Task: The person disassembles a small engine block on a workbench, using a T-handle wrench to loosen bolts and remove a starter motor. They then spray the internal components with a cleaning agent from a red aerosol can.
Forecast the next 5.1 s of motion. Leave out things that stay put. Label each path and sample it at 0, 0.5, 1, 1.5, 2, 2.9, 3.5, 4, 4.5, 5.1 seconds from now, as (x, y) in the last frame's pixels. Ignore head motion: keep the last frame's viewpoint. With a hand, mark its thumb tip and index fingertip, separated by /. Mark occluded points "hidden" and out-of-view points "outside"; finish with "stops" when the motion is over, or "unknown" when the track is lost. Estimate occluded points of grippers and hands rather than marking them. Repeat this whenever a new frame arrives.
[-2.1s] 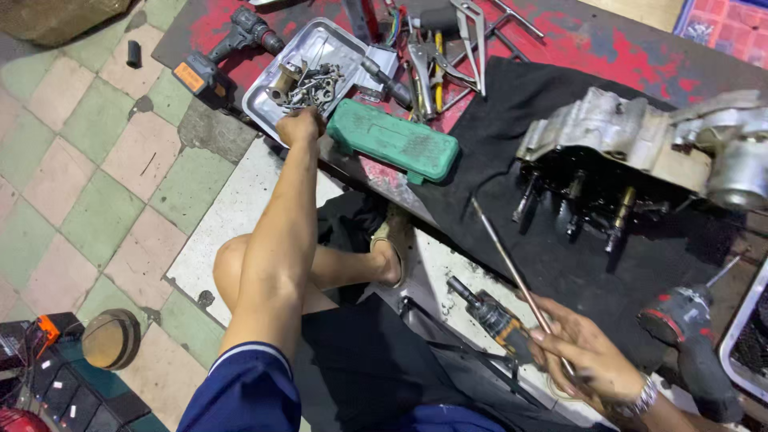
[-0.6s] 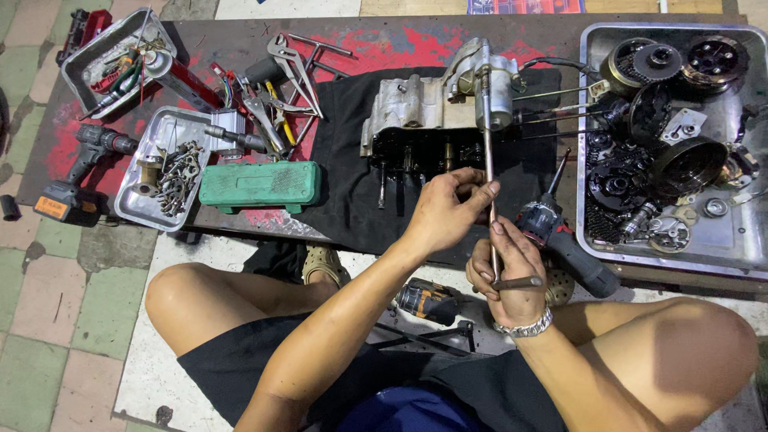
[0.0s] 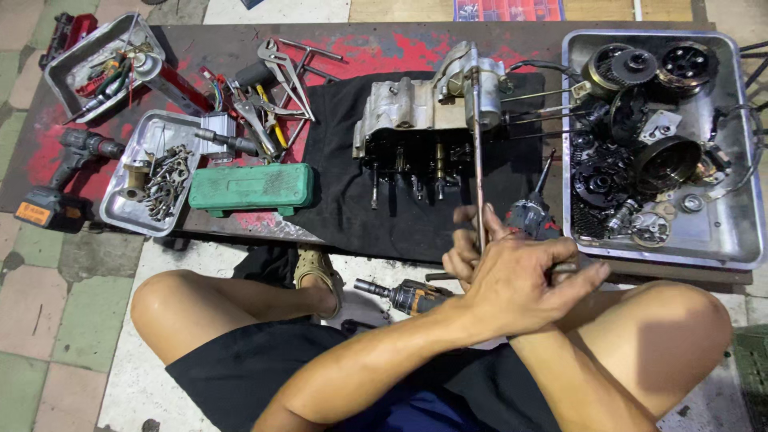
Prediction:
steel T-handle wrench: (479, 180) (477, 175) (476, 187) (479, 177) (472, 186) (465, 184) stops
left hand: (604, 278)/(569, 277) (423, 236)/(442, 244) (449, 186)/(450, 191) (484, 160)/(479, 170) (481, 164)/(473, 172) (474, 163)/(478, 163) (478, 163)/(466, 168) (478, 154)/(466, 162) (476, 153)/(468, 158) (473, 148)/(476, 142)
right hand: (489, 206)/(453, 218) (483, 231)/(466, 226) (480, 213)/(473, 214) (491, 216)/(458, 218) (465, 229)/(453, 225) (461, 233)/(450, 232) (457, 225)/(450, 225) (458, 216)/(449, 214) (457, 216)/(448, 216) (468, 219)/(451, 216)

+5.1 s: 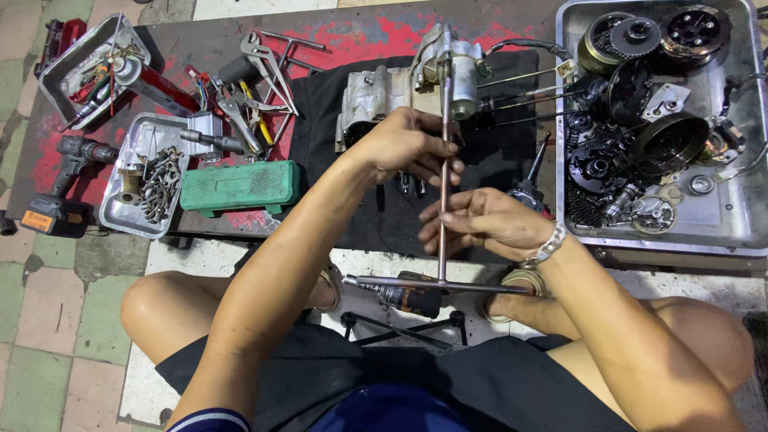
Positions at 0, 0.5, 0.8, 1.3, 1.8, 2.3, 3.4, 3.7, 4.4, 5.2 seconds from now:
steel T-handle wrench: (445, 180) (449, 179) (450, 182) (454, 186) (453, 185) (451, 181) (473, 202) (474, 193) (446, 217) (446, 217)
silver starter motor with cable: (462, 82) (462, 82) (462, 82) (462, 82) (462, 82) (462, 82) (462, 82) (462, 82) (452, 82) (449, 95)
aluminium engine block: (390, 96) (390, 96) (390, 96) (390, 96) (390, 96) (390, 96) (390, 96) (390, 96) (390, 96) (290, 78)
left hand: (453, 145)/(459, 136) (451, 76)/(436, 61) (456, 70)/(433, 63) (452, 79)/(436, 72) (456, 77)/(437, 68) (455, 72)/(436, 71) (302, 189)/(297, 192) (210, 209)/(209, 215) (326, 136)/(305, 102) (399, 144)/(376, 85)
right hand: (450, 223)/(433, 218) (444, 223)/(437, 221) (444, 217)/(436, 222) (444, 218)/(445, 222) (449, 218)/(439, 217) (450, 209)/(442, 217) (459, 222)/(466, 226) (473, 210)/(487, 192) (427, 104)/(456, 118) (431, 125)/(438, 122)

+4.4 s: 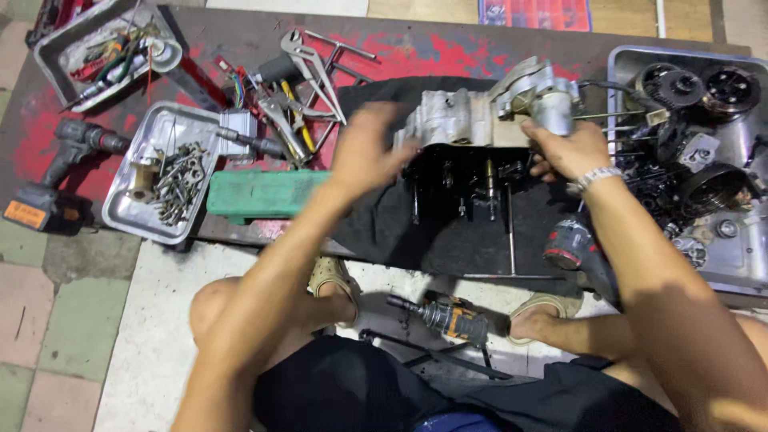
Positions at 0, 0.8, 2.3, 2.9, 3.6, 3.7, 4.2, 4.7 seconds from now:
silver starter motor with cable: (553, 108) (544, 120) (547, 121) (544, 124) (558, 172) (564, 175) (559, 212) (565, 218)
aluminium engine block: (470, 130) (482, 132) (475, 135) (475, 135) (490, 130) (492, 129) (495, 130) (516, 130)
left hand: (415, 145)/(396, 106) (487, 162)/(468, 98) (490, 159)/(471, 97) (489, 159)/(472, 98) (492, 157)/(476, 94) (492, 156)/(476, 93) (493, 157)/(482, 81) (515, 137)/(516, 81)
right hand: (526, 126)/(544, 143) (519, 147)/(524, 144) (518, 145)/(525, 147) (521, 146)/(527, 145) (539, 205)/(553, 189) (537, 211)/(548, 194) (541, 231)/(563, 197) (557, 234)/(578, 202)

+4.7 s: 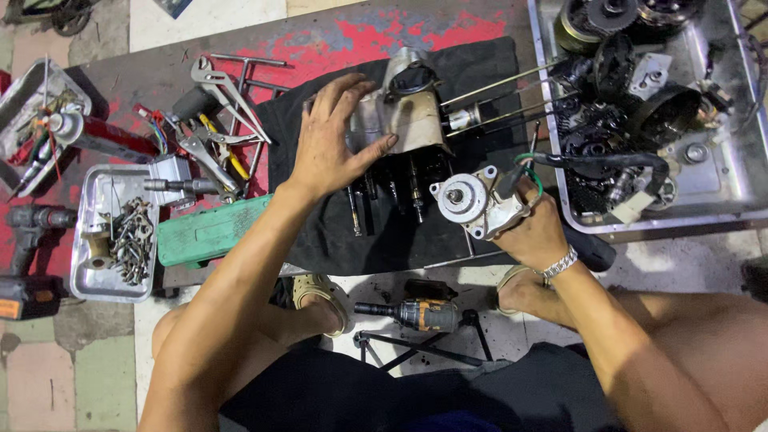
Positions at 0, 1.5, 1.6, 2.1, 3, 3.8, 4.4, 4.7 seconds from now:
silver starter motor with cable: (478, 204) outside outside hidden hidden hidden hidden hidden
aluminium engine block: (398, 130) hidden hidden (386, 112) (386, 112) (382, 141) stops
left hand: (394, 141)/(373, 83) (750, 350)/(735, 308) (759, 344)/(743, 301) outside (322, 193)/(317, 183) (352, 164)/(324, 127) (353, 164)/(327, 124) (353, 160)/(327, 120)
right hand: (476, 221)/(488, 182) outside outside outside (530, 136)/(540, 113) (493, 179)/(503, 169) (488, 133)/(483, 138) (472, 142)/(469, 134)

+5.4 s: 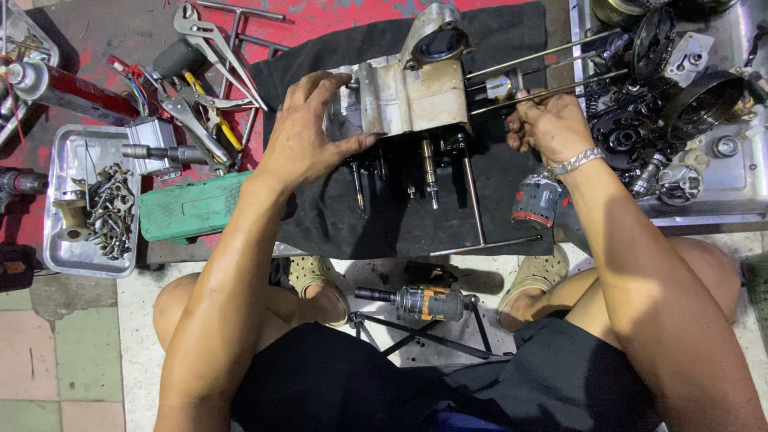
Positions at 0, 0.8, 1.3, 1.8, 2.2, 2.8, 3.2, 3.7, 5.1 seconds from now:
aluminium engine block: (408, 106) (409, 104) (412, 100) (408, 98) (410, 102) (405, 111) (417, 124) (429, 179) (422, 109)
left hand: (369, 142)/(347, 78) (350, 157)/(327, 89) (336, 167)/(311, 101) (336, 167)/(311, 101) (358, 160)/(323, 69) (349, 160)/(319, 73) (352, 153)/(324, 68) (346, 160)/(325, 87) (345, 166)/(335, 72)
right hand: (518, 95)/(515, 108) (520, 96)/(522, 105) (528, 96)/(531, 104) (527, 98)/(527, 99) (548, 117)/(548, 115) (494, 159)/(496, 133) (487, 155)/(493, 132) (500, 174)/(486, 168) (482, 117)/(467, 131)

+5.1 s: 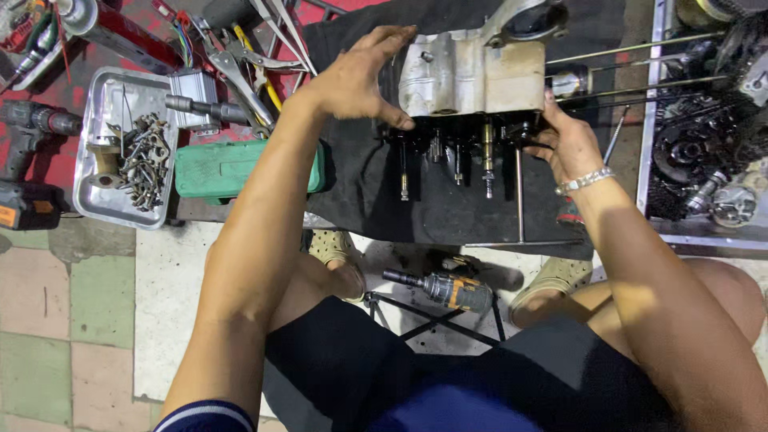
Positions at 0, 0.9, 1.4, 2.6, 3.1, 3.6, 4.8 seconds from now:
aluminium engine block: (472, 84) (454, 74) (433, 54) (431, 70) (473, 55) stops
crumpled black rag: (311, 238) (311, 238) (311, 238) (311, 238) (311, 238) (268, 287) (286, 256)
left hand: (407, 129)/(411, 26) (413, 108)/(403, 20) (414, 63)/outside (396, 114)/(398, 18) (202, 186)/(231, 165) (284, 281)/(285, 284) (158, 209)/(148, 203)
right hand: (551, 96)/(528, 111) (543, 94)/(530, 119) (537, 96)/(524, 106) (580, 105)/(531, 116) (527, 209)/(474, 215) (285, 269)/(303, 242) (343, 230)/(341, 202)

